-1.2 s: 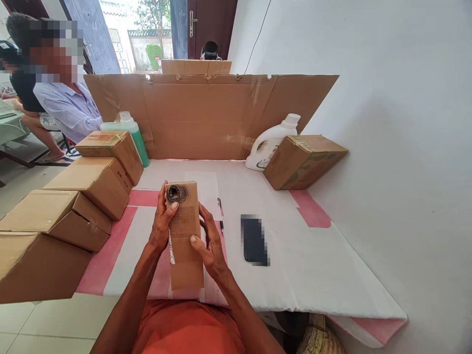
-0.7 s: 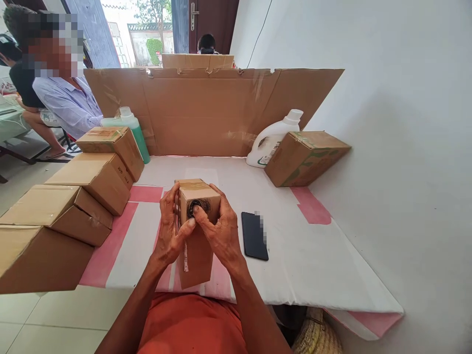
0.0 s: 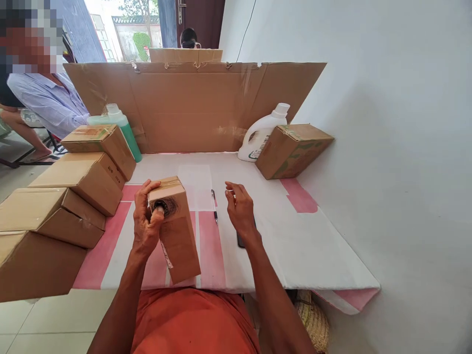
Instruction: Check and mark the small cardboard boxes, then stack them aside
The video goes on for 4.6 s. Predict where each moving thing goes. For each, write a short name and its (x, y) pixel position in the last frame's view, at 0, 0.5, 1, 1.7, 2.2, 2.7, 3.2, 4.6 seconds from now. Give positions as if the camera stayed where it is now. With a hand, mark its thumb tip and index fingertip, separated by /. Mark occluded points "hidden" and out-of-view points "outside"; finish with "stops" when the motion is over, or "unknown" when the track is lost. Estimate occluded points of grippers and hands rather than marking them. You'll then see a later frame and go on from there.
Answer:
small narrow plain cardboard box with a black circular mark: (176, 230) (180, 225) (182, 225) (184, 225) (184, 224) (183, 225) (184, 225) (181, 222)
black and clear pen: (215, 208) (211, 201) (233, 201) (232, 197) (267, 224) (217, 204) (215, 212) (215, 202)
left hand: (165, 204)/(160, 185) (182, 217)/(155, 180) unknown
right hand: (226, 193)/(218, 184) (221, 196)/(216, 199) (219, 197)/(207, 199) (234, 214)/(234, 178) (244, 207)/(254, 209) (228, 195)/(202, 188) (191, 206)/(190, 203) (210, 211)/(214, 218)

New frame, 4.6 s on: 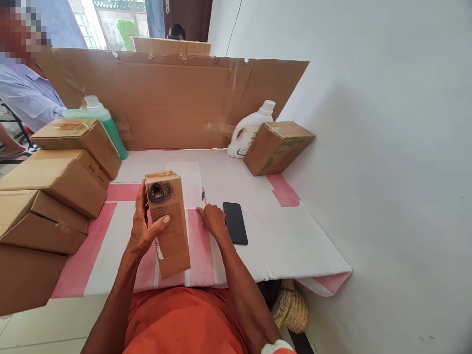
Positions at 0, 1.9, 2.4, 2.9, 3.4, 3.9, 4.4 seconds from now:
small narrow plain cardboard box with a black circular mark: (168, 223) hidden hidden (167, 227) (177, 208) (111, 221) (97, 234)
smartphone: (235, 223) (163, 223) (180, 221) (233, 213) (237, 215) stops
right hand: (199, 209)/(203, 216) (183, 204)/(144, 226) (203, 207)/(164, 224) (235, 201)/(240, 216) (183, 221)/(181, 211) (137, 241)/(127, 215) (119, 236)/(103, 225)

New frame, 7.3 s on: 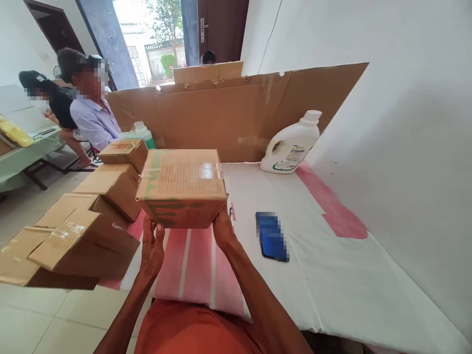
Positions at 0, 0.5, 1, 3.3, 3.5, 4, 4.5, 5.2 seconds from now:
cardboard box with green coconut print: (183, 187) (176, 215) (188, 217) (191, 204) (185, 219) (200, 240) (198, 251) (200, 257)
left hand: (161, 222)/(162, 208) (148, 233)/(159, 225) (160, 234)/(167, 223) (169, 187)/(175, 176) (164, 206)/(168, 192) (174, 224)/(171, 199) (172, 218)/(170, 198) (177, 222)/(170, 196)
right hand: (226, 192)/(205, 180) (211, 229)/(201, 213) (218, 228)/(207, 221) (207, 197)/(205, 190) (207, 213)/(203, 204) (238, 211)/(235, 205) (178, 211)/(197, 204) (182, 221)/(200, 206)

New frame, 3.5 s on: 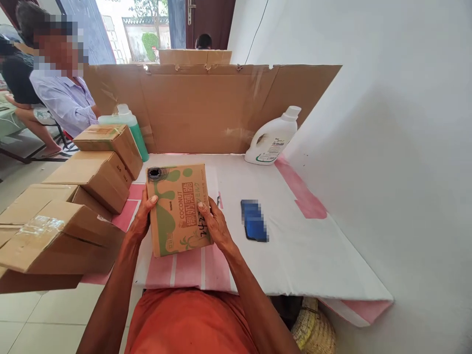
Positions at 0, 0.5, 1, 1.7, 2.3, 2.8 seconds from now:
cardboard box with green coconut print: (179, 208) (195, 227) (196, 238) (199, 243) (200, 244) (189, 245)
left hand: (157, 197)/(159, 182) (169, 214)/(163, 190) (167, 208)/(162, 188) (173, 212)/(164, 186) (177, 219)/(171, 193) (165, 232)/(149, 194)
right hand: (201, 202)/(196, 194) (231, 199)/(226, 193) (173, 201)/(192, 193) (179, 210)/(196, 195) (182, 216)/(199, 197) (234, 195)/(230, 188)

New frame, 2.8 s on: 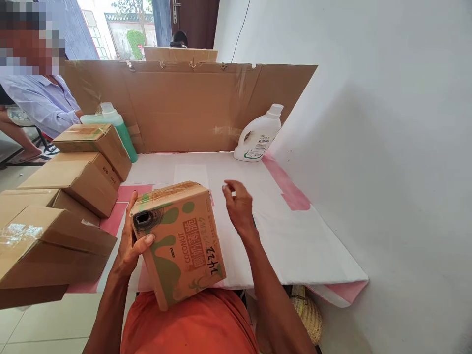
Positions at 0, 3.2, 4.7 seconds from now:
black and clear pen: hidden (203, 197) (222, 207)
cardboard box with green coconut print: (179, 244) hidden (188, 217)
right hand: (223, 192)/(219, 185) (185, 194)/(185, 198) (237, 219)/(252, 219)

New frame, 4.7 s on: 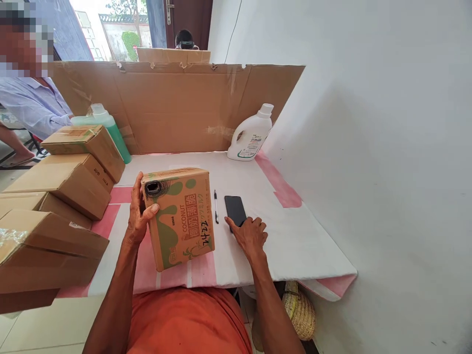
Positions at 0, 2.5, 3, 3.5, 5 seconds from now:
smartphone: (236, 212) (240, 206) (242, 219) stops
cardboard box with green coconut print: (179, 217) (176, 217) (175, 206) (174, 198) (277, 157)
right hand: (231, 218)/(245, 217) (254, 201)/(233, 210) (234, 205)/(236, 204) (209, 202)/(195, 197) (275, 172)/(283, 165)

